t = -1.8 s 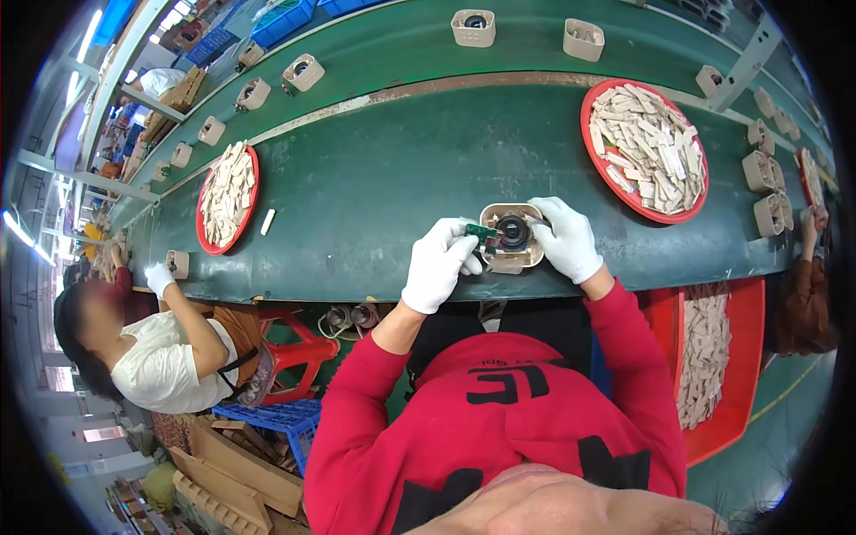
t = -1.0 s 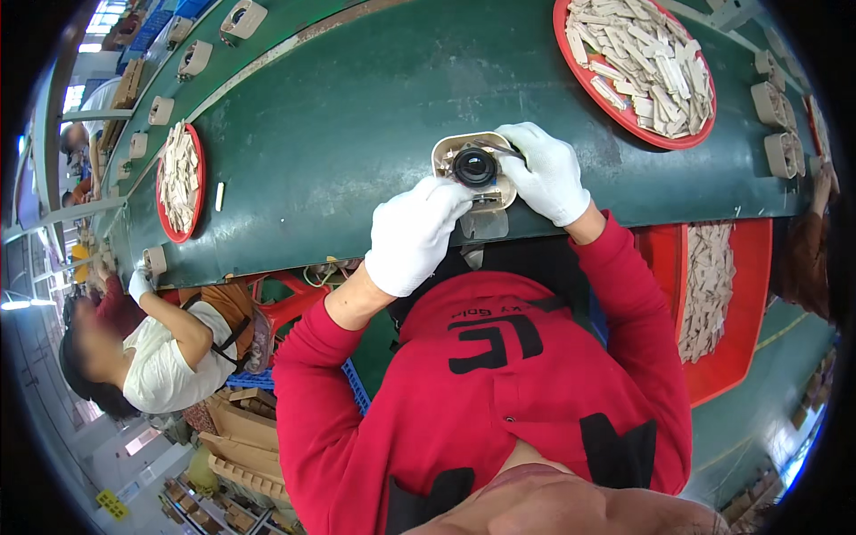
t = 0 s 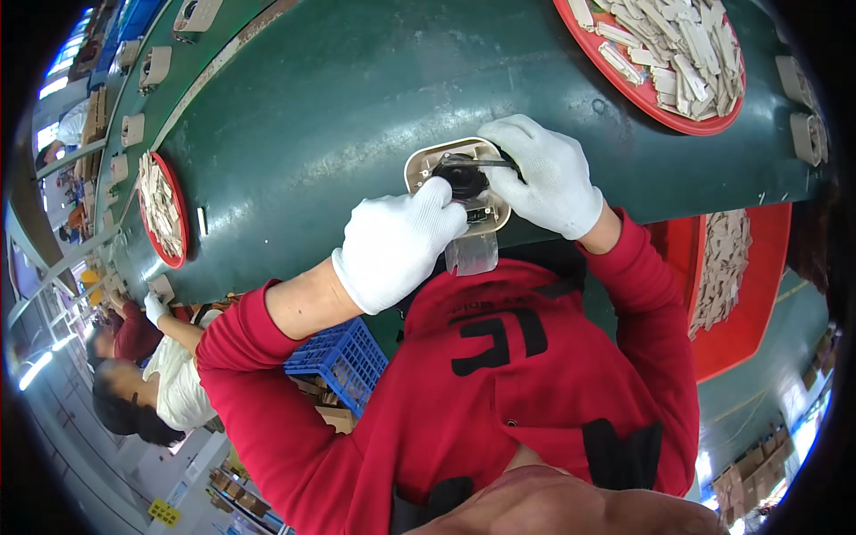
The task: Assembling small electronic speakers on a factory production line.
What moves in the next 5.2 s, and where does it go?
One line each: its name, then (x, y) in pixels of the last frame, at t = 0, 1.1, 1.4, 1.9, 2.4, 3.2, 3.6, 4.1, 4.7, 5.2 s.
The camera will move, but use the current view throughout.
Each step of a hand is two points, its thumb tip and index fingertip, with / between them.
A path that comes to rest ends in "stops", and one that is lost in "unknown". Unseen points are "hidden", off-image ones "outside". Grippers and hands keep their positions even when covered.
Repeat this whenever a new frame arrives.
beige speaker housing with wired circuit board: (457, 186) (448, 202) (451, 198) (449, 191) (437, 209) (459, 249) (471, 201) (474, 200) (455, 209) (449, 217)
metal tweezers: (484, 163) (500, 148) (510, 147) (507, 146) (542, 155) (512, 134) (609, 26) (597, 64) (574, 129) hidden
left hand: (441, 226)/(448, 220) (454, 232)/(475, 207) (451, 242)/(450, 205) (453, 240)/(430, 217) (488, 237)/(453, 216) (482, 217)/(451, 209) (479, 216)/(447, 207) (482, 218)/(452, 210) (494, 219)/(463, 206) (495, 221)/(466, 203)
right hand: (500, 163)/(485, 133) (504, 152)/(489, 128) (506, 147)/(491, 128) (510, 150)/(491, 130) (488, 165)/(463, 171) (474, 134)/(468, 173) (604, 49)/(615, 51) (613, 45)/(630, 52) (542, 154)/(527, 134) (514, 196)/(508, 184)

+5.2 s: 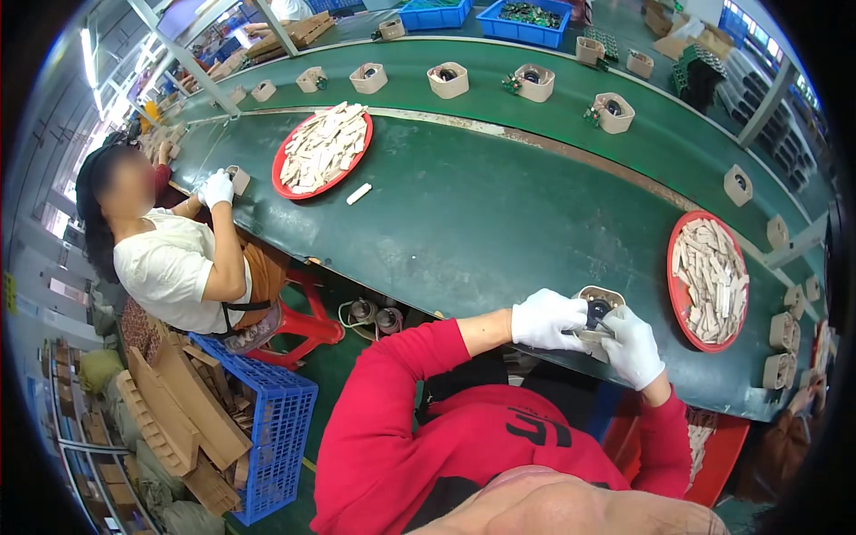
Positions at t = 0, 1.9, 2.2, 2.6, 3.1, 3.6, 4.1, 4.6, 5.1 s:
beige speaker housing with wired circuit board: (599, 316) (591, 197) (611, 134) (644, 144) stops
beige speaker housing with wired circuit board: (534, 82) (534, 82) (534, 82) (604, 97) (604, 204) (588, 304) (582, 299) (580, 302) (571, 303)
small clear plastic sheet: hidden (624, 321) (621, 319) (621, 319) (625, 312) (618, 320) (604, 329) (587, 339) (587, 339)
left hand: (585, 349)/(574, 330) (588, 224)/(597, 216) (606, 145)/(611, 136) (598, 116)/(597, 109) (572, 222)/(579, 220) (543, 304)/(553, 269) (540, 293)/(558, 254) (540, 291)/(563, 264) (530, 308)/(537, 284)
right hand: (604, 338)/(604, 331) (641, 328)/(636, 317) (631, 332)/(624, 334) (632, 333)/(623, 333) (641, 320)/(632, 319) (628, 332)/(624, 322) (584, 340)/(585, 326) (592, 321)/(606, 311) (595, 303)/(600, 292)

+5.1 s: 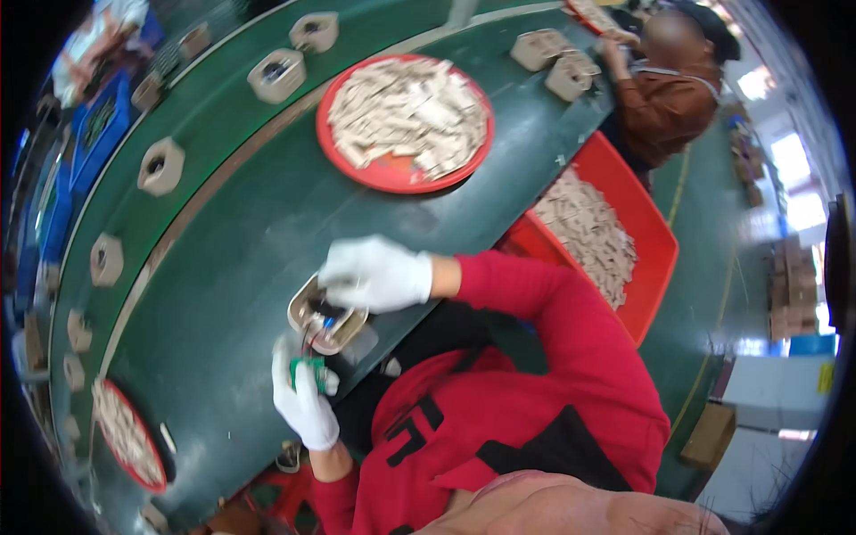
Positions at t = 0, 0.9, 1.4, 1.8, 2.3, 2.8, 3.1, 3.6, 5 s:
beige speaker housing with wired circuit board: (326, 313) (333, 318) (338, 325) (339, 327) (338, 329) (338, 330) (339, 328) (338, 320) (338, 318)
metal tweezers: hidden (335, 277) (337, 285) (339, 293) (340, 297) (339, 299) (337, 292) (338, 278) (331, 277)
left hand: (308, 366)/(292, 337) (347, 361)/(341, 348) (348, 362)/(343, 353) (346, 358)/(343, 353) (341, 363)/(344, 353) (347, 351)/(348, 348) (348, 352)/(349, 346) (348, 369)/(331, 335) (383, 343)/(355, 345)
right hand: (336, 295)/(328, 282) (344, 279)/(326, 273) (346, 286)/(329, 281) (351, 293)/(330, 284) (351, 297)/(331, 288) (352, 296)/(331, 288) (349, 292)/(331, 285) (343, 284)/(327, 280) (312, 292)/(327, 318)

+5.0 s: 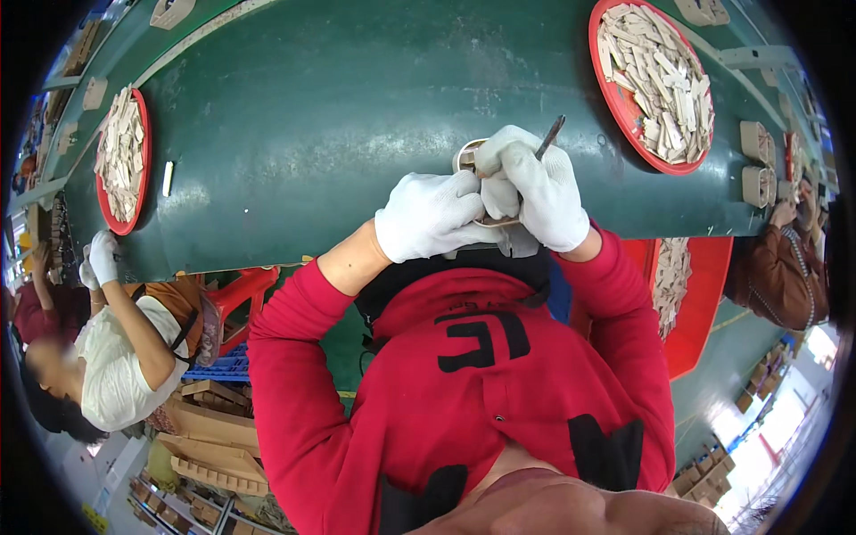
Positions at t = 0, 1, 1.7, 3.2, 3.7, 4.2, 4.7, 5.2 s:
beige speaker housing with wired circuit board: (487, 182) (524, 211) (511, 193) (502, 187) (515, 203) (523, 181) outside outside
metal tweezers: (543, 147) (529, 131) hidden hidden hidden hidden hidden hidden
small clear plastic sheet: (519, 241) (519, 241) (519, 241) (519, 241) (519, 241) (553, 210) (579, 187) (567, 173)
left hand: (495, 236)/(466, 215) (491, 229)/(462, 212) (492, 223)/(471, 206) (489, 227)/(471, 207) (483, 219)/(499, 207) (479, 217)/(496, 198) (522, 14)/(537, 3) outside
right hand: (513, 143)/(492, 177) (495, 128)/(488, 160) (606, 51)/(613, 57) (527, 203)/(518, 195) (517, 194)/(511, 183) (520, 220)/(520, 208) (580, 182)/(573, 169) (563, 184)/(563, 180)

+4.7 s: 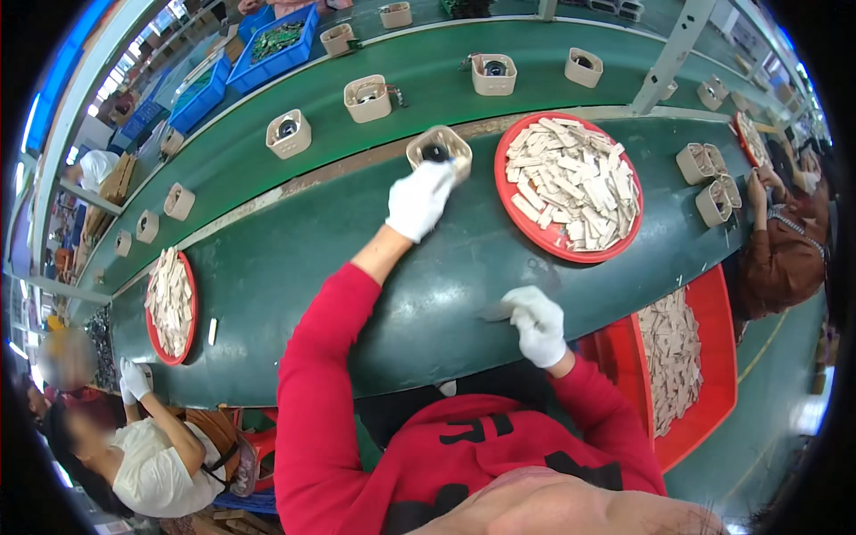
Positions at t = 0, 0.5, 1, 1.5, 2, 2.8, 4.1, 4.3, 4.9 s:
beige speaker housing with wired circuit board: (439, 155) (465, 80) (465, 80) (465, 80) hidden hidden hidden hidden hidden
beige speaker housing with wired circuit board: (494, 74) (512, 72) (507, 120) (451, 321) (441, 324) stops
metal tweezers: hidden hidden (538, 302) (524, 322) (506, 346) (505, 316) (458, 298) stops
small clear plastic sheet: (496, 312) (490, 305) (494, 304) (515, 281) (456, 348) (445, 364) stops
left hand: (448, 181)/(456, 167) (499, 101)/(499, 97) (488, 158)/(486, 141) (443, 368)/(449, 355) (401, 353)/(387, 317) (399, 325)/(401, 305) (419, 352)/(422, 343) (425, 360)/(427, 352) (430, 368)/(433, 356)
right hand: (516, 305)/(508, 296) (506, 311)/(504, 307) (513, 300)/(508, 300) (535, 271)/(527, 266) (485, 336)/(475, 330) (492, 319)/(471, 299) (465, 304)/(449, 287) stops

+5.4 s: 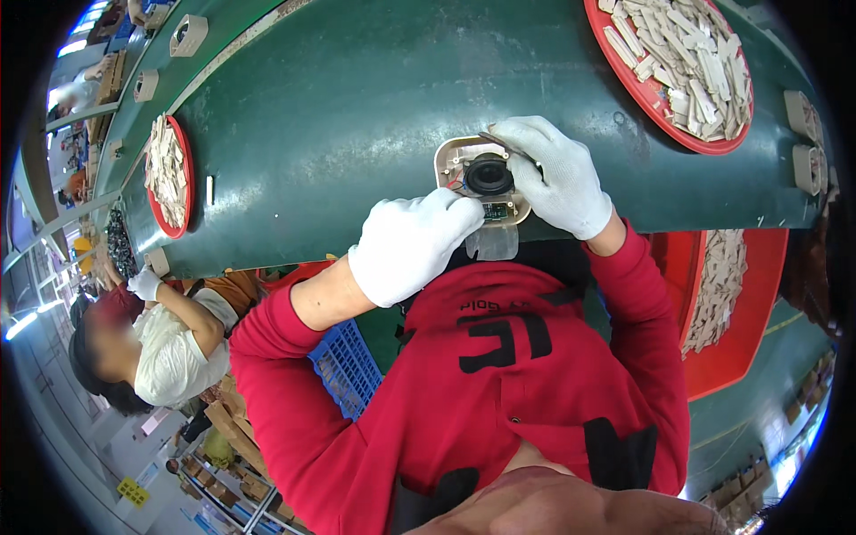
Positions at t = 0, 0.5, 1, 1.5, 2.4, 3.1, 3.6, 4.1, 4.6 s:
beige speaker housing with wired circuit board: (481, 181) (479, 182) (480, 182) (483, 179) (488, 179) (496, 177) (496, 188) (502, 167) (513, 171)
metal tweezers: (508, 147) (503, 153) (505, 153) (512, 143) (522, 144) (567, 146) (543, 132) hidden hidden
left hand: (463, 225)/(466, 216) (459, 223)/(464, 217) (478, 215)/(476, 214) (466, 202)/(477, 186) (463, 234)/(453, 210) (500, 235)/(474, 212) (501, 236)/(475, 213) (491, 217)/(468, 202) (507, 224)/(478, 205)
right hand: (516, 156)/(497, 130) (517, 161)/(497, 137) (517, 160)/(496, 136) (518, 153)/(498, 126) (528, 155)/(502, 129) (500, 160)/(504, 177) (516, 127)/(499, 168) (587, 42)/(593, 50) (621, 31)/(641, 35)

